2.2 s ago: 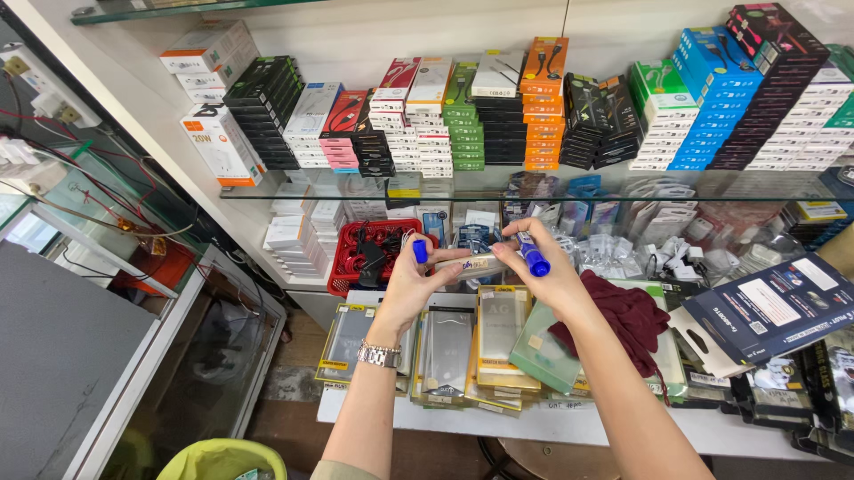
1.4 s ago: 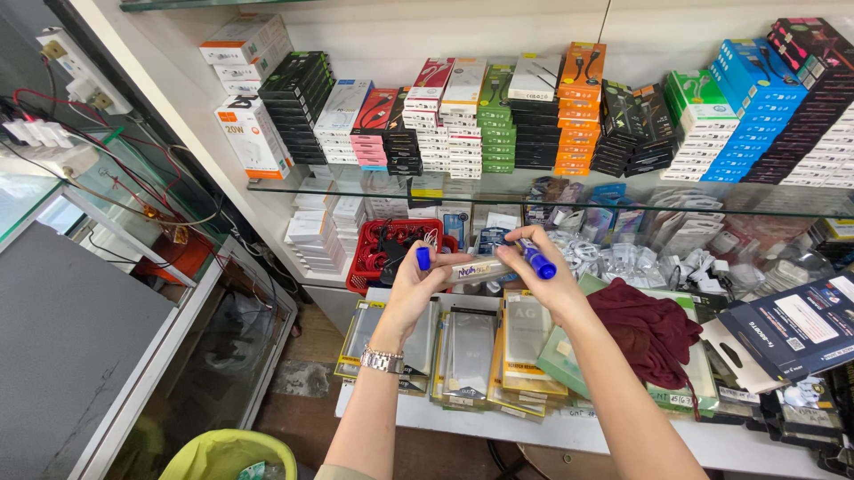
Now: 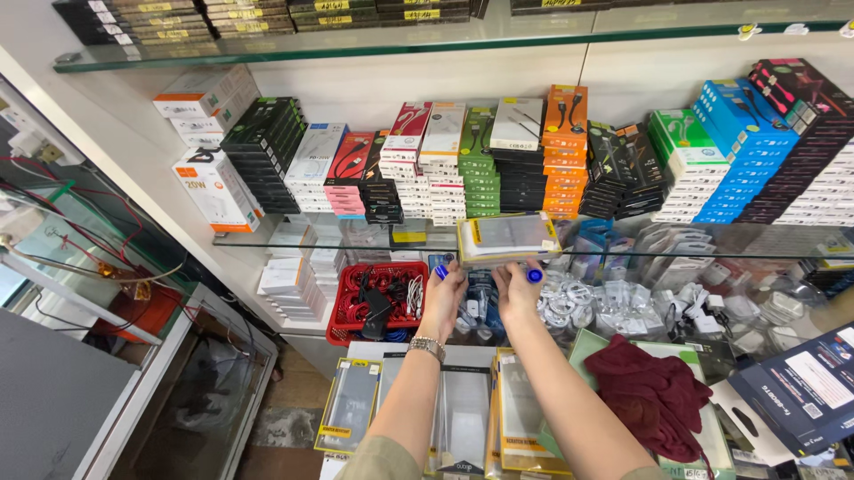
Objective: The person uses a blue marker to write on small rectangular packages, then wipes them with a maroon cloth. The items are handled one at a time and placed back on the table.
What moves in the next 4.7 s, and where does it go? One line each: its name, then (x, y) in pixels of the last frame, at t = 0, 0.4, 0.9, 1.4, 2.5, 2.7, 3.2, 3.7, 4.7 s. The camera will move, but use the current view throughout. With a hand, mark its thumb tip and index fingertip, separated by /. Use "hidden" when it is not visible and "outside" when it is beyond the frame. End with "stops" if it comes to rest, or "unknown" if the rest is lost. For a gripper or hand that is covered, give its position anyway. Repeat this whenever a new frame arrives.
blue marker: (532, 273) (495, 321) (469, 360) (457, 397) (560, 346) (577, 357) (553, 373) (547, 380) (527, 336)
blue marker cap: (442, 271) (417, 341) (402, 402) (386, 394) (415, 382) (414, 382) (422, 388) (420, 385) (398, 377)
clear phone case package with black trim: (392, 377) (392, 377) (410, 383) (404, 387) (457, 336) (450, 332) (447, 335) (448, 332) (449, 346)
left hand: (460, 270)/(458, 259) (434, 341)/(428, 342) (431, 423)/(392, 400) (419, 387)/(397, 399) (446, 385)/(428, 370) (440, 385)/(428, 358) (444, 389)/(434, 360) (443, 385)/(435, 360) (424, 389)/(416, 366)
right hand: (506, 261)/(529, 253) (473, 310)/(471, 320) (446, 358)/(446, 349) (431, 392)/(435, 378) (536, 328)/(536, 316) (552, 340)/(548, 316) (501, 375)/(504, 359) (496, 381)/(499, 370) (494, 335)/(498, 318)

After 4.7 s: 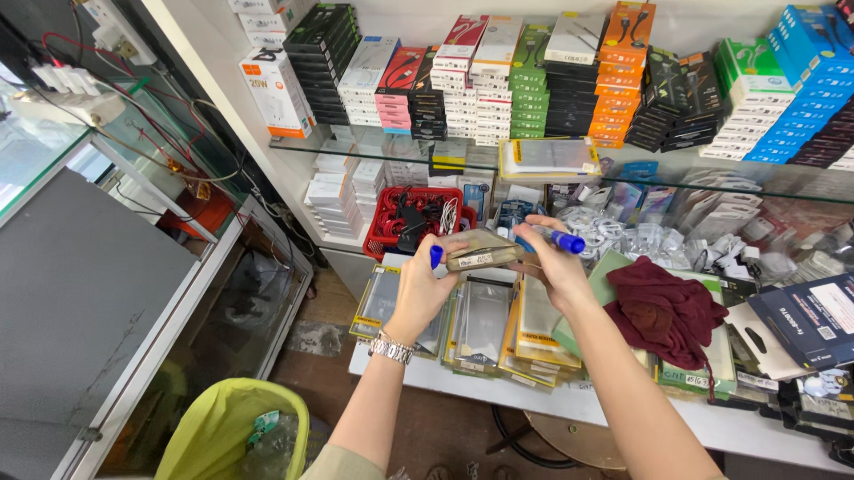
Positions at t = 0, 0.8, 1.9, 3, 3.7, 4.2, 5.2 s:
blue marker: (555, 237) (464, 244) (544, 264) (529, 261) (526, 262) (533, 256) (538, 252)
blue marker cap: (435, 256) (362, 260) (457, 287) stops
clear phone case package with black trim: (478, 252) (406, 260) (489, 285) stops
left hand: (456, 269)/(452, 247) (394, 271)/(371, 265) (488, 293)/(473, 294) stops
right hand: (524, 232)/(529, 222) (433, 236)/(436, 236) (505, 269)/(504, 263) (497, 268)/(502, 269) (497, 270)/(503, 268) (503, 264)/(509, 263) (508, 262)/(514, 263)

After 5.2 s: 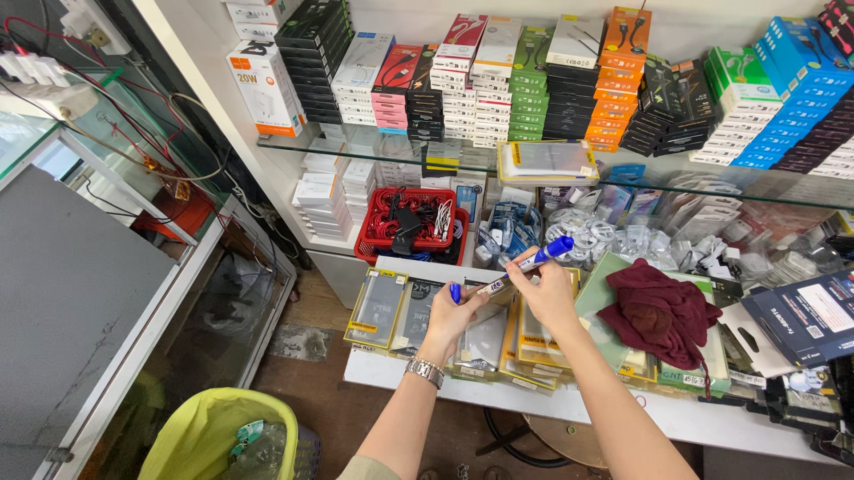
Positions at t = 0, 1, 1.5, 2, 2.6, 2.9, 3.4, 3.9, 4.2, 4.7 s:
blue marker: (539, 257) (542, 258) (535, 262) (541, 260) (542, 257) (568, 261) (530, 268) (525, 277) stops
right hand: (509, 267)/(515, 267) (509, 269)/(515, 269) (505, 272)/(510, 271) (510, 272)/(517, 272) (511, 269)/(518, 272) (530, 259)/(530, 254) (501, 283)/(507, 281) (493, 286)/(499, 287) stops

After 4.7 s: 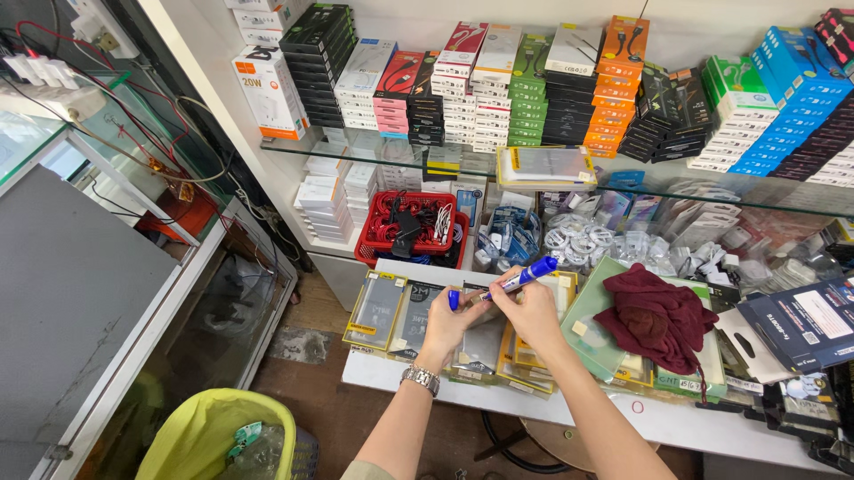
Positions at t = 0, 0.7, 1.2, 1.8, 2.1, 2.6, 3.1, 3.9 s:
blue marker: (522, 277) (523, 276) (524, 275) (560, 268) (534, 279) (453, 278) (462, 276) (476, 281)
blue marker cap: (454, 300) (454, 300) (454, 299) (451, 302) (423, 298) (345, 296) (354, 289) hidden
clear phone case package with black trim: (478, 297) (478, 297) (480, 297) (489, 297) (473, 296) (399, 289) (380, 292) (371, 308)
left hand: (488, 304)/(472, 305) (488, 304)/(467, 307) (488, 304)/(463, 309) (486, 306)/(464, 307) (459, 308)/(430, 307) (366, 285)/(368, 289) (373, 298)/(365, 294) (415, 365)/(422, 332)
right hand: (492, 287)/(498, 287) (494, 286)/(502, 286) (497, 286)/(504, 287) (522, 264)/(524, 263) (510, 275)/(510, 271) (430, 285)/(437, 269) (439, 271)/(444, 268) (458, 278)/(460, 274)

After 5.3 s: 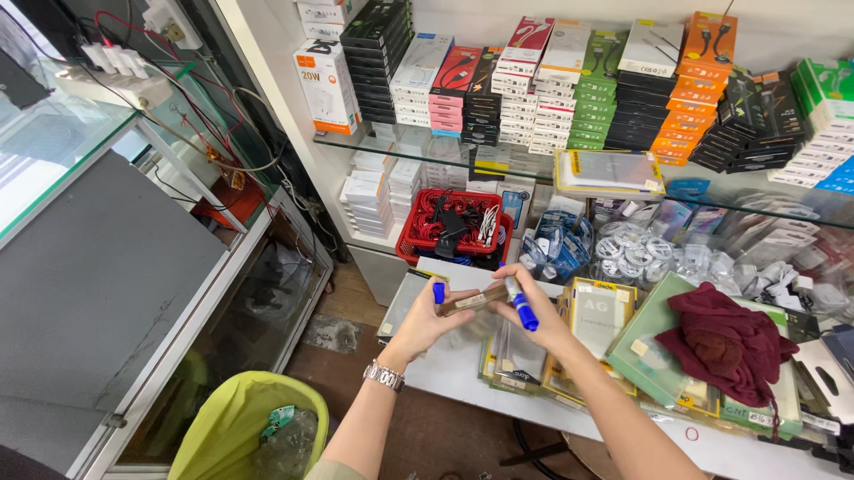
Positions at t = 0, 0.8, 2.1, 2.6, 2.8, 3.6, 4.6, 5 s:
blue marker: (520, 303) (590, 315) (582, 289) (565, 286) stops
blue marker cap: (439, 292) (495, 303) stops
dark gray phone case package: (474, 300) (550, 311) (544, 310) stops
left hand: (470, 310)/(453, 296) (524, 318)/(505, 308) stops
right hand: (488, 307)/(493, 280) (560, 310)/(564, 290) (551, 289)/(547, 285) (537, 296)/(541, 295) (537, 296)/(544, 298) (539, 298)/(547, 300) stops

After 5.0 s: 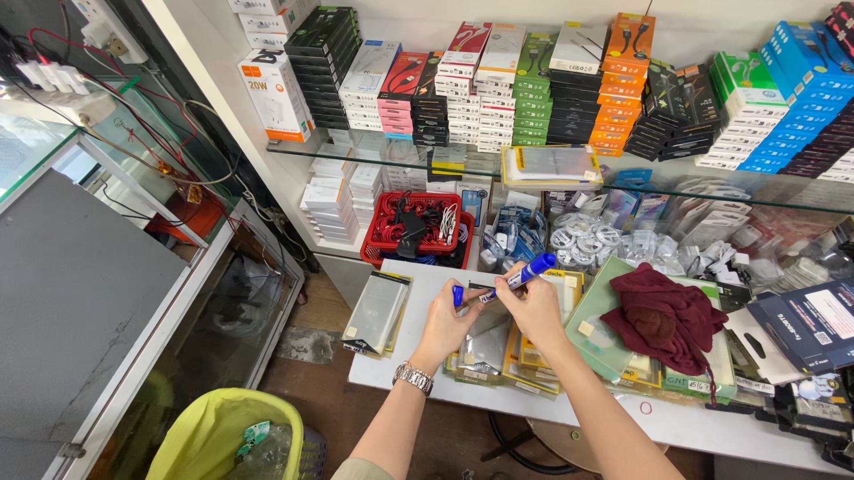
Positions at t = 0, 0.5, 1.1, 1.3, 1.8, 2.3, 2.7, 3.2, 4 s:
blue marker: (523, 275) (525, 273) (547, 264) (536, 272) (532, 274) (534, 275) stops
right hand: (497, 282)/(505, 287) (499, 282)/(506, 287) (517, 269)/(522, 275) (509, 278)/(515, 284) (504, 281)/(509, 282) (506, 279)/(512, 282) stops

